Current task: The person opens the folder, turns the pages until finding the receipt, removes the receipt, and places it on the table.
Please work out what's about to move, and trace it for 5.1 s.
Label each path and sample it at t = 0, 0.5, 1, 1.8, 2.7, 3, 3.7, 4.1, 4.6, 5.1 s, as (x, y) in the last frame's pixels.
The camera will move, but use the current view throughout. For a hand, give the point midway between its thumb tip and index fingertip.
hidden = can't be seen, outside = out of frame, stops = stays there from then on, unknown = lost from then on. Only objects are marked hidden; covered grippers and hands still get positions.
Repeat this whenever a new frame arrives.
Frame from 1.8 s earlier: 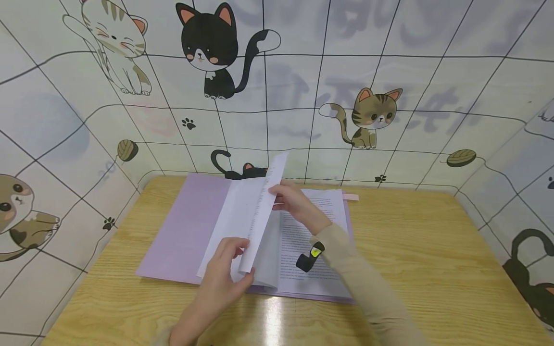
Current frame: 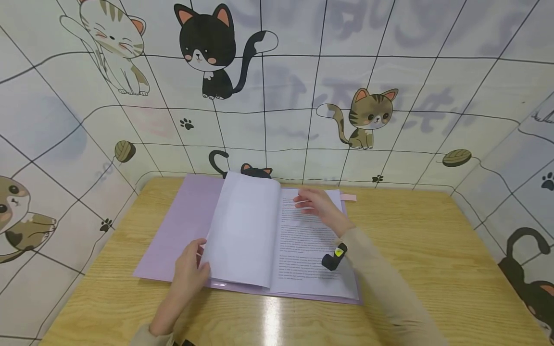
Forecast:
white page with small print: (313, 241) (313, 241) (313, 241) (313, 238) (313, 236) (312, 235) (309, 231) (306, 228) (300, 223) (289, 220)
left hand: (208, 254) (207, 258) (207, 264) stops
right hand: (301, 193) (323, 192) (341, 194) (346, 197) (344, 195) (341, 195) (329, 194) (322, 196) (308, 194) (290, 194)

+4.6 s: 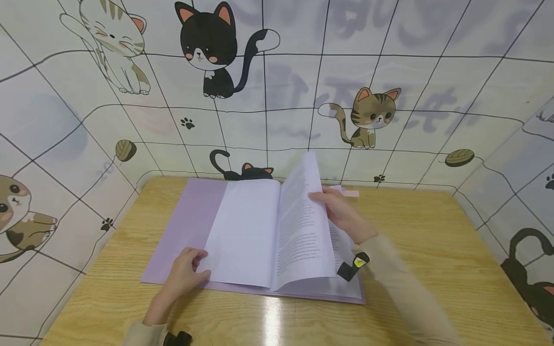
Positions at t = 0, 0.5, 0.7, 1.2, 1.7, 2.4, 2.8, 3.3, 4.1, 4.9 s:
white page with small print: (302, 225) (292, 221) (285, 220) (272, 221) (263, 222) (255, 224) (252, 227) (249, 228) (244, 230) (242, 232)
left hand: (210, 265) (210, 265) (210, 265) (210, 266) (223, 263) (241, 258) (232, 253) (219, 252) (209, 256) (208, 265)
right hand: (310, 194) (291, 194) (284, 194) (270, 195) (262, 196) (252, 201) (250, 203) (254, 203) (294, 201) (342, 198)

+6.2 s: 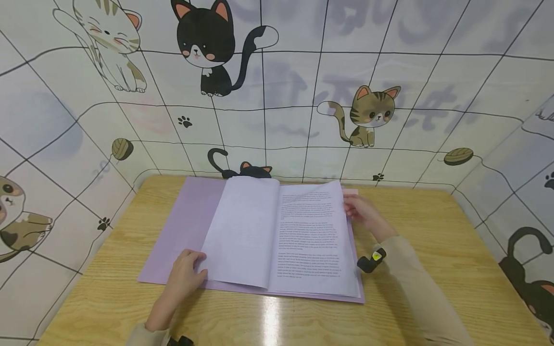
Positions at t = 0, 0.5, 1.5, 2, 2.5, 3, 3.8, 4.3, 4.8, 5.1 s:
white page with small print: (313, 236) (312, 233) (308, 228) (300, 224) (288, 220) (278, 222) (269, 222) (261, 224) (255, 225) (253, 226)
left hand: (206, 266) (206, 266) (207, 266) (207, 266) (207, 266) (208, 266) (226, 263) (246, 267) (245, 260) (240, 260)
right hand: (346, 199) (339, 198) (319, 200) (303, 198) (288, 198) (278, 200) (267, 200) (260, 202) (251, 207) (249, 208)

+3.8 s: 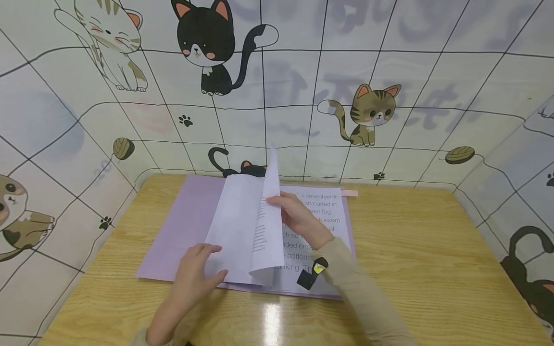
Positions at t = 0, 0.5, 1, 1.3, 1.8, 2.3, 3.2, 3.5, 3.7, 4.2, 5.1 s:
white page with small print: (268, 220) (261, 222) (255, 223) (253, 224) (251, 225) (249, 227) (244, 226) (243, 227) stops
left hand: (226, 261) (246, 265) (245, 258) (240, 258) (233, 255) (222, 255) (211, 257) (209, 258) (208, 258) (211, 260) (209, 266)
right hand: (268, 199) (260, 201) (252, 205) (249, 206) (248, 206) (251, 205) (279, 206) (292, 205) (305, 204) (326, 201) (347, 199)

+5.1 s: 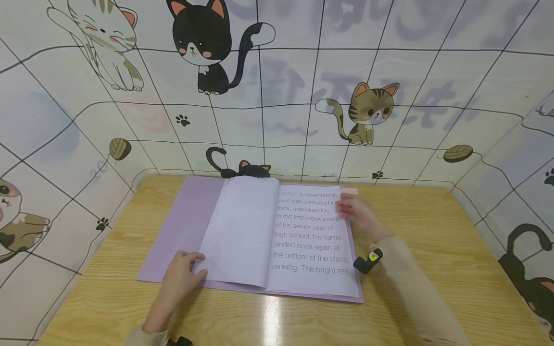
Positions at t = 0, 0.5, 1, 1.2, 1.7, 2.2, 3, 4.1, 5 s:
white page with large print: (311, 238) (311, 238) (311, 238) (309, 237) (310, 237) (308, 233) (306, 228) (290, 224) (272, 221)
left hand: (207, 267) (207, 267) (208, 266) (208, 266) (208, 266) (207, 267) (207, 267) (207, 266) (222, 262)
right hand: (345, 198) (344, 194) (344, 193) (345, 193) (343, 195) (340, 196) (325, 201) (292, 200) (273, 194)

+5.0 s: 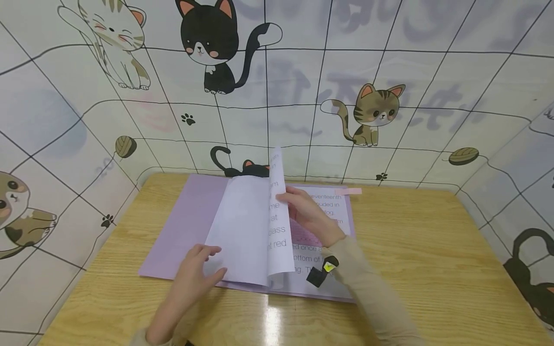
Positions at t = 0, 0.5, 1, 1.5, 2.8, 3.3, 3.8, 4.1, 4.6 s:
white page with large print: (279, 220) (265, 221) (258, 223) (255, 226) (244, 228) stops
left hand: (225, 261) (244, 266) (241, 259) (231, 255) (209, 255) (207, 263) (207, 266) stops
right hand: (277, 194) (267, 194) (259, 197) (256, 198) (280, 202) (299, 203) (319, 208) (330, 211) (332, 217)

